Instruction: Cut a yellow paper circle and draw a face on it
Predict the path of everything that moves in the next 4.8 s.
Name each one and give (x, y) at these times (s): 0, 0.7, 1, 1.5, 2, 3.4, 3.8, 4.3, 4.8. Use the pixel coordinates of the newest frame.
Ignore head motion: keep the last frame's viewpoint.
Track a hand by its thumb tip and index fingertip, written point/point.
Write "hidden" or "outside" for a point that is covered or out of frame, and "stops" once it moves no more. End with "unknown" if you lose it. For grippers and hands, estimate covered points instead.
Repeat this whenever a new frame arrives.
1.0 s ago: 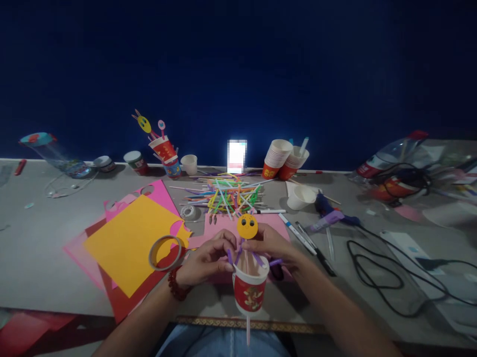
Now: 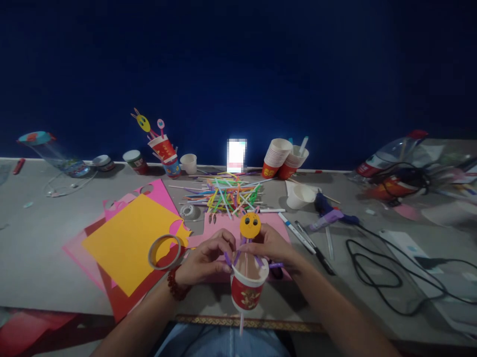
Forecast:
red paper cup puppet with yellow face and straws: (248, 281) (249, 279) (249, 280) (242, 266) (207, 241) (202, 251) (201, 248) (190, 250) (185, 241)
small pink paper circle with blue heart: hidden hidden hidden hidden (248, 255) (247, 266) (245, 266) (243, 264) (246, 261)
left hand: (231, 271)/(232, 263) (232, 268)/(233, 265) (230, 269)/(232, 264) (241, 288)/(241, 226) (201, 240)/(207, 215) (206, 242)/(197, 218) (204, 236)/(190, 212) (187, 239)/(167, 217) (187, 242)/(176, 224)
right hand: (240, 250)/(244, 242) (240, 252)/(244, 244) (240, 253)/(244, 243) (236, 243)/(239, 238) (260, 228)/(261, 230) (258, 269)/(250, 274) (257, 271)/(249, 275) (255, 269)/(248, 273) (257, 268)/(249, 269)

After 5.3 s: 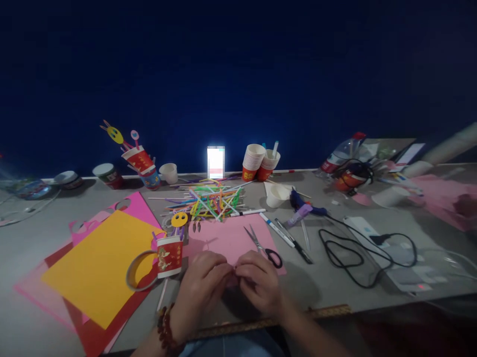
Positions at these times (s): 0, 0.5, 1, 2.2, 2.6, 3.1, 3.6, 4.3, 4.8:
white tape roll: (143, 271) (143, 271) (143, 271) (132, 275) (85, 258) (220, 231) (230, 252) (225, 259) (220, 258)
small pink paper circle with blue heart: (233, 269) (226, 267) (221, 263) hidden hidden hidden hidden hidden hidden
left hand: (226, 272)/(234, 270) (222, 267)/(229, 268) (213, 265)/(218, 261) unknown
right hand: (242, 273)/(234, 278) (266, 254)/(260, 255) (255, 245)/(248, 235) (145, 288)/(144, 292) (98, 266)/(110, 261) (234, 223)/(244, 232) (241, 237)/(246, 251) (241, 245)/(239, 257) (236, 258)/(230, 256)

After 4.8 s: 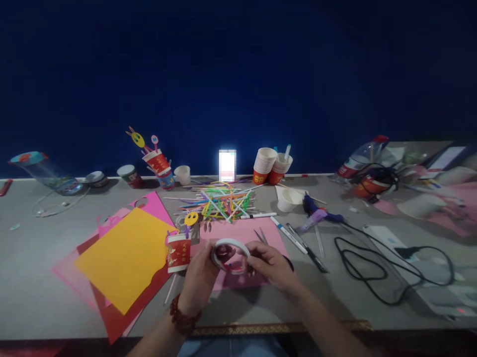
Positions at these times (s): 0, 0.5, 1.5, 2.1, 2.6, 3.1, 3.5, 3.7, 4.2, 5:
white tape roll: (231, 256) (233, 258) (227, 249) (231, 251) (231, 254) (251, 275) (260, 259) stops
left hand: (214, 242)/(224, 244) (218, 245)/(226, 247) (234, 269)/(244, 263) (235, 270)/(245, 270) (233, 269)/(239, 280) (244, 284)/(254, 289) (226, 259)/(232, 243) (229, 264)/(235, 246) (228, 258)/(231, 245) (230, 255)/(232, 259)
right hand: (246, 258)/(240, 257) (245, 259)/(240, 259) (243, 258)/(245, 256) (243, 259)/(244, 265) (243, 268)/(244, 273) (263, 279)/(260, 243) (271, 271)/(263, 246) (268, 270)/(262, 251) (243, 261)/(244, 255) (245, 256)/(248, 242)

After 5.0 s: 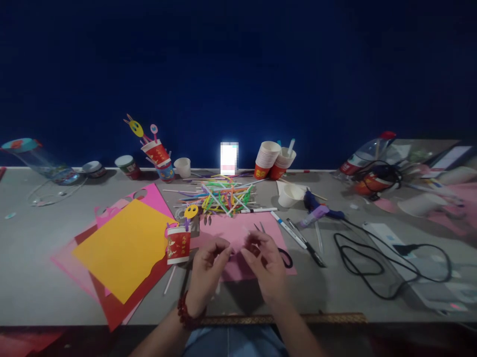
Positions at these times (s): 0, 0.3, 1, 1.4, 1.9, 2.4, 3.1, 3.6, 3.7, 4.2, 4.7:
white tape roll: (264, 255) (264, 255) (264, 255) (264, 255) (264, 255) (264, 255) (264, 255) (258, 250) (257, 250) (252, 249) (256, 251)
small pink paper circle with blue heart: (235, 249) (234, 248) (234, 247) (234, 245) (235, 245) (236, 250) (253, 226) stops
left hand: (231, 248)/(232, 252) (231, 247)/(233, 250) (230, 249)/(232, 249) (230, 250)/(232, 249) (231, 248)/(232, 251) (231, 251)/(232, 251) (247, 269)/(255, 270) (256, 271)/(264, 268) (255, 270)/(262, 269) (250, 272)/(255, 272) (238, 268)/(238, 243)
right hand: (246, 249)/(249, 236) (241, 248)/(242, 251) (239, 247)/(242, 249) (239, 245)/(240, 247) (243, 249)/(242, 237) (243, 248)/(243, 235) (260, 238)/(256, 235) (267, 268)/(261, 267) (266, 266)/(261, 260) (262, 267)/(259, 263) (269, 263)/(266, 251)

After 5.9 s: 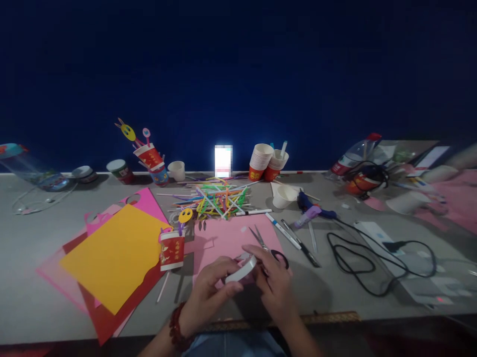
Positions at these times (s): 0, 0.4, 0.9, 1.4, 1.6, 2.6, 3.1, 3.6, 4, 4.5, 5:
white tape roll: (241, 269) (231, 257) (225, 251) (228, 257) (225, 256) (225, 248) (225, 250) (227, 254) (230, 258) (236, 256) (266, 261)
left hand: (239, 284)/(244, 278) (230, 273)/(236, 271) (228, 271)/(235, 270) (223, 267)/(219, 248) (233, 275)/(238, 270) (226, 271)/(235, 266) (225, 267)/(233, 266) (225, 267)/(231, 270) (228, 268)/(231, 272) (235, 273)/(241, 273) (242, 274)/(249, 260)
right hand: (254, 264)/(244, 249) (249, 269)/(246, 260) (244, 267)/(243, 257) (241, 270)/(244, 271) (240, 267)/(244, 259) (243, 266)/(244, 259) (243, 267)/(242, 272) (243, 271)/(243, 277) (245, 272)/(245, 278) (272, 259)/(270, 250) (278, 273)/(276, 248)

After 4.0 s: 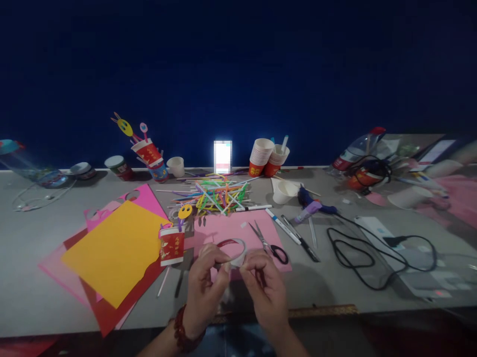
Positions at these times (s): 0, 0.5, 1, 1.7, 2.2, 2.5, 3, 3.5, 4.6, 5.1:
white tape roll: (229, 254) (235, 251) (266, 256) (272, 258) stops
small pink paper circle with blue heart: hidden hidden hidden (223, 259) (223, 262) (227, 261) (234, 260) (233, 258) (235, 262) (235, 262)
left hand: (227, 263)/(231, 267) (234, 269)/(240, 268) (241, 269)/(248, 256) (221, 263)/(225, 259) (221, 262)/(224, 262) (227, 264)/(227, 257) (225, 257)/(222, 258) (233, 259)/(231, 263) (228, 260)/(230, 266) (230, 261)/(231, 268)
right hand: (244, 268)/(244, 273) (271, 255)/(270, 245) (277, 267)/(276, 244) (270, 261)/(265, 254) (264, 265)/(258, 258) (253, 268)/(247, 255) (244, 265)/(243, 248) (243, 273)/(234, 262) (241, 258)/(244, 263) (241, 258)/(243, 263)

